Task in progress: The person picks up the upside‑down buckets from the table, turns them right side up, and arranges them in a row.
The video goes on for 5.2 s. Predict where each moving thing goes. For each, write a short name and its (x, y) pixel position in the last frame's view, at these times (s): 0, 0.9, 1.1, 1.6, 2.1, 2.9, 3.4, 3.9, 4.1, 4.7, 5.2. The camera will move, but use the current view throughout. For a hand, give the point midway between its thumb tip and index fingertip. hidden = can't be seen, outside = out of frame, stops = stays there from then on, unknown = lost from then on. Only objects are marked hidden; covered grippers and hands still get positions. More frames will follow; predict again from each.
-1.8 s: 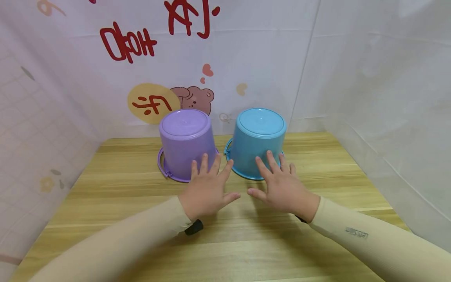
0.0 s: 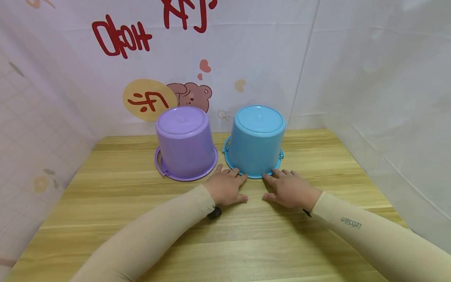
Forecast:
blue plastic bucket: (256, 142) (254, 144) (254, 144) (254, 144) (254, 145) (254, 140) (255, 134) (256, 130) stops
left hand: (248, 188) (248, 187) (248, 187) (248, 187) (247, 188) (244, 177) (244, 165) (244, 160) (244, 157) (244, 146) (243, 141)
right hand: (265, 187) (266, 188) (265, 188) (266, 188) (266, 188) (271, 177) (271, 169) (268, 163) (269, 160) (273, 151) (274, 146)

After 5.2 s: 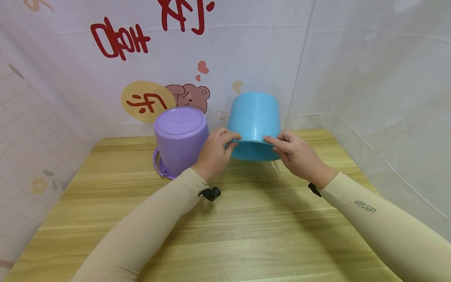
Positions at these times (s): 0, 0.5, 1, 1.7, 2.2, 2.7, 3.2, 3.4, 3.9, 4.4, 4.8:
blue plastic bucket: (254, 128) (255, 136) (255, 142) (257, 147) (257, 147) (257, 143) (255, 142) (255, 143) (255, 140) stops
left hand: (240, 142) (241, 136) (237, 135) (234, 131) (233, 126) (231, 123) (227, 119) (226, 118) (227, 121) (228, 126) (230, 124)
right hand: (271, 146) (274, 140) (277, 135) (282, 131) (284, 130) (285, 124) (284, 125) (283, 130) (283, 128) (286, 123) (287, 123)

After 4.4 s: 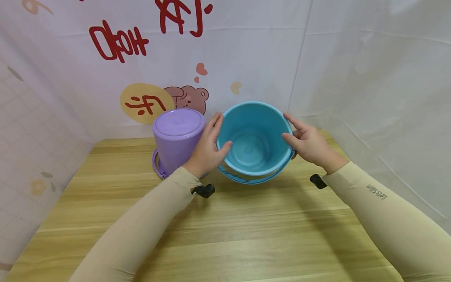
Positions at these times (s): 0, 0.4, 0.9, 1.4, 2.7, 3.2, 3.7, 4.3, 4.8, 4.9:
blue plastic bucket: (254, 141) (255, 140) (253, 138) (253, 138) (252, 135) (252, 134) (251, 132) stops
right hand: (284, 124) (285, 124) (279, 134) (276, 132) (277, 129) unknown

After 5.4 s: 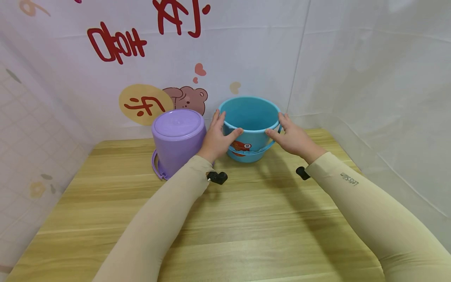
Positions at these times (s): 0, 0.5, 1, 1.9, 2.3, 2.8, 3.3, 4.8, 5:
right hand: (275, 121) (274, 119) (275, 118) (242, 145) (223, 162) (211, 175) (207, 177) stops

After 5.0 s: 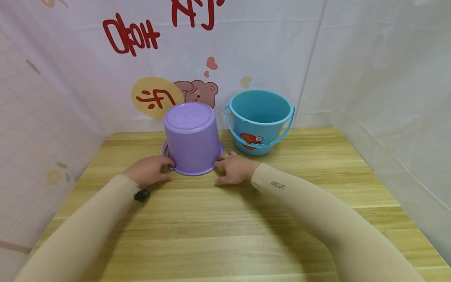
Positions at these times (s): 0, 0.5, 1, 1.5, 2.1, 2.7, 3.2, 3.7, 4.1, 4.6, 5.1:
purple plastic bucket: (192, 139) (193, 138) (194, 138) (195, 138) (194, 134) (191, 130) (190, 128) (190, 124) (190, 121) stops
left hand: (173, 173) (172, 174) (175, 174) (174, 172) (173, 167) (171, 162) (169, 159) (168, 156) (167, 153) (167, 150) (166, 146)
right hand: (214, 174) (214, 174) (216, 175) (217, 174) (218, 169) (216, 161) (215, 156) (214, 153) (214, 150) stops

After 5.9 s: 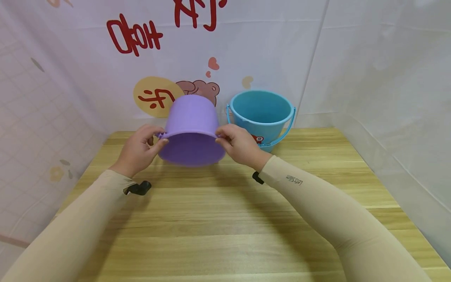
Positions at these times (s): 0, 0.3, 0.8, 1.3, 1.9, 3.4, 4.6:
purple plastic bucket: (192, 132) (192, 136) (191, 148) (191, 147) (191, 145) (187, 133) (185, 129)
left hand: (166, 138) (167, 136) (167, 127) (165, 129) (161, 131) (156, 125) (155, 123)
right hand: (216, 139) (216, 136) (213, 130) (215, 129) (217, 123) (219, 121) (216, 127)

